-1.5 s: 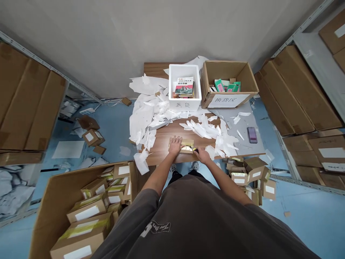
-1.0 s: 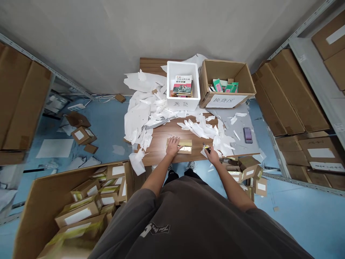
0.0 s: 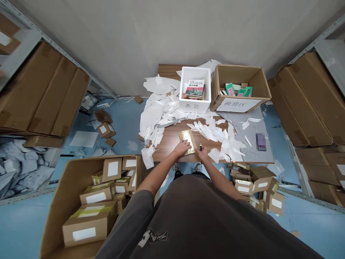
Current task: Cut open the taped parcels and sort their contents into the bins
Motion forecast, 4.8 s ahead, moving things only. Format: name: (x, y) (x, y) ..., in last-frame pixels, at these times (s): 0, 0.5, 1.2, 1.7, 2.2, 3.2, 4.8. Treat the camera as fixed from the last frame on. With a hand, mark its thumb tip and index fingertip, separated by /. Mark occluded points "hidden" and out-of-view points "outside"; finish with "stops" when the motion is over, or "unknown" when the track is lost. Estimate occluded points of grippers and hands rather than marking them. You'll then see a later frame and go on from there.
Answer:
small taped cardboard box: (187, 142) (180, 145) (181, 144) (181, 145) (182, 145) (182, 148) (173, 144)
yellow and black utility knife: (201, 147) (197, 143) (201, 151) (201, 155) (198, 152) (209, 154) (217, 149)
right hand: (195, 148)/(200, 147) (194, 142)/(195, 145) (192, 151)/(198, 152) (192, 154)/(198, 156) (197, 149)/(198, 155) (211, 147)/(210, 150) (176, 147)/(179, 136)

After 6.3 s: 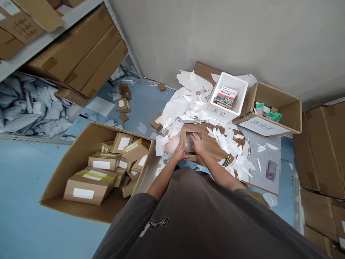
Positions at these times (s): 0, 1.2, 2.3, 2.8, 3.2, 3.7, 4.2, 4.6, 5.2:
small taped cardboard box: (191, 143) (184, 141) (183, 138) (180, 137) stops
translucent wrapping sheet: (189, 143) hidden (210, 151) (211, 149) (206, 148) (205, 146) (204, 149) (204, 148) (208, 151)
left hand: (188, 157)/(186, 153) (179, 153)/(176, 152) (182, 147)/(182, 142) (210, 152)/(210, 151) (196, 148)/(197, 149) (197, 153)/(200, 149) (191, 155)/(193, 148) (201, 157)/(206, 152) (202, 151)/(203, 147)

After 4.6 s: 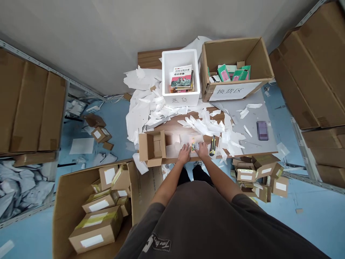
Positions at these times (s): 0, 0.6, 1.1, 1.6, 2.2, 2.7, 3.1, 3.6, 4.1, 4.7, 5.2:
small orange book: (194, 145) (195, 144) (197, 142) (195, 131) (191, 129) (192, 129) (195, 126) (197, 127) (200, 127) (188, 96) (184, 81)
left hand: (187, 155)/(191, 146) (186, 148)/(185, 143) (197, 148)/(194, 142) (190, 142)/(186, 128) (197, 140)/(190, 126) (187, 141)/(183, 124) (199, 142)/(191, 125) (196, 142)/(189, 125) (197, 144)/(193, 127) (181, 103)/(178, 93) unknown
right hand: (197, 148)/(199, 143) (212, 144)/(214, 142) (198, 149)/(201, 142) (203, 143)/(202, 131) (194, 149)/(193, 137) (201, 142)/(201, 129) (197, 143)/(196, 133) (196, 143)/(195, 133) (213, 141)/(210, 126) (198, 97)/(196, 89) (192, 80)/(194, 78)

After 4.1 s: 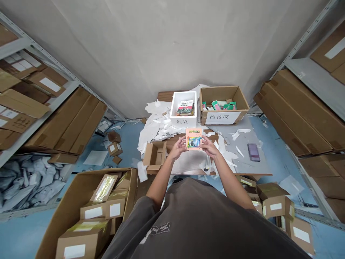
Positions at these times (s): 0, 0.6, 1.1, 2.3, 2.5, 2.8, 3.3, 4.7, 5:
small taped cardboard box: (155, 156) (155, 156) (155, 156) (155, 156) (155, 156) (155, 156) (162, 157) (300, 198) outside
translucent wrapping sheet: (190, 162) (190, 162) (190, 162) (189, 162) (185, 161) (173, 150) (163, 153) (292, 193) outside
small orange book: (194, 139) (187, 117) (188, 109) stops
left hand: (187, 148)/(186, 137) (180, 120)/(180, 114) unknown
right hand: (199, 146)/(198, 136) (191, 116)/(191, 112) (191, 107)/(193, 107) (199, 165)/(197, 163) (191, 160)/(191, 160) (174, 152)/(178, 149) (158, 162)/(158, 160) (287, 217)/(285, 213) outside

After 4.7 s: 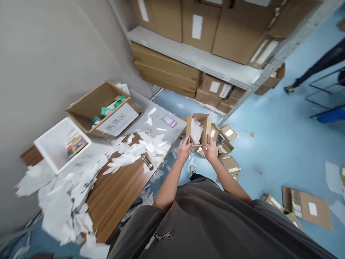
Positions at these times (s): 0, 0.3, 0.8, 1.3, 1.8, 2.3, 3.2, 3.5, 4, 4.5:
small taped cardboard box: (198, 130) (228, 134) (214, 135) hidden hidden hidden hidden hidden hidden hidden
translucent wrapping sheet: (196, 130) (233, 129) hidden hidden hidden hidden hidden hidden hidden hidden
parcel with shiny yellow tape: outside outside outside outside outside outside outside outside outside (98, 237)
left hand: (193, 146)/(193, 145) (218, 143)/(221, 139) (194, 147)/(194, 139) (141, 211)/(127, 209) outside outside outside outside outside (105, 251)/(87, 242)
right hand: (202, 147)/(201, 145) (228, 148)/(230, 142) (207, 144)/(207, 135) (151, 193)/(140, 186) outside outside outside outside outside (120, 218)/(98, 224)

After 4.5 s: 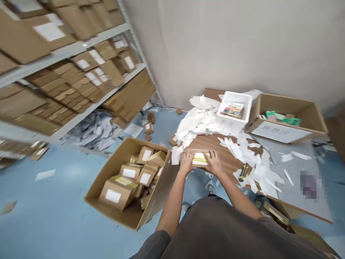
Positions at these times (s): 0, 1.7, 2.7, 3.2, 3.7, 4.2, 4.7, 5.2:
parcel with shiny yellow tape: (199, 158) (218, 147) (214, 153) (217, 151) (220, 145) (214, 151) (213, 151) (216, 151)
left hand: (191, 165)/(196, 151) (215, 143)/(214, 136) (210, 155)/(210, 146) (213, 148)/(211, 140) (213, 152)/(215, 145) (209, 156)/(210, 143) (205, 158)/(209, 141) (211, 161)/(209, 143)
right hand: (208, 166)/(204, 152) (223, 143)/(227, 140) (221, 159)/(222, 149) (226, 146)/(226, 142) (224, 155)/(224, 148) (220, 154)/(221, 146) (242, 174)/(244, 167) (242, 172)/(245, 168)

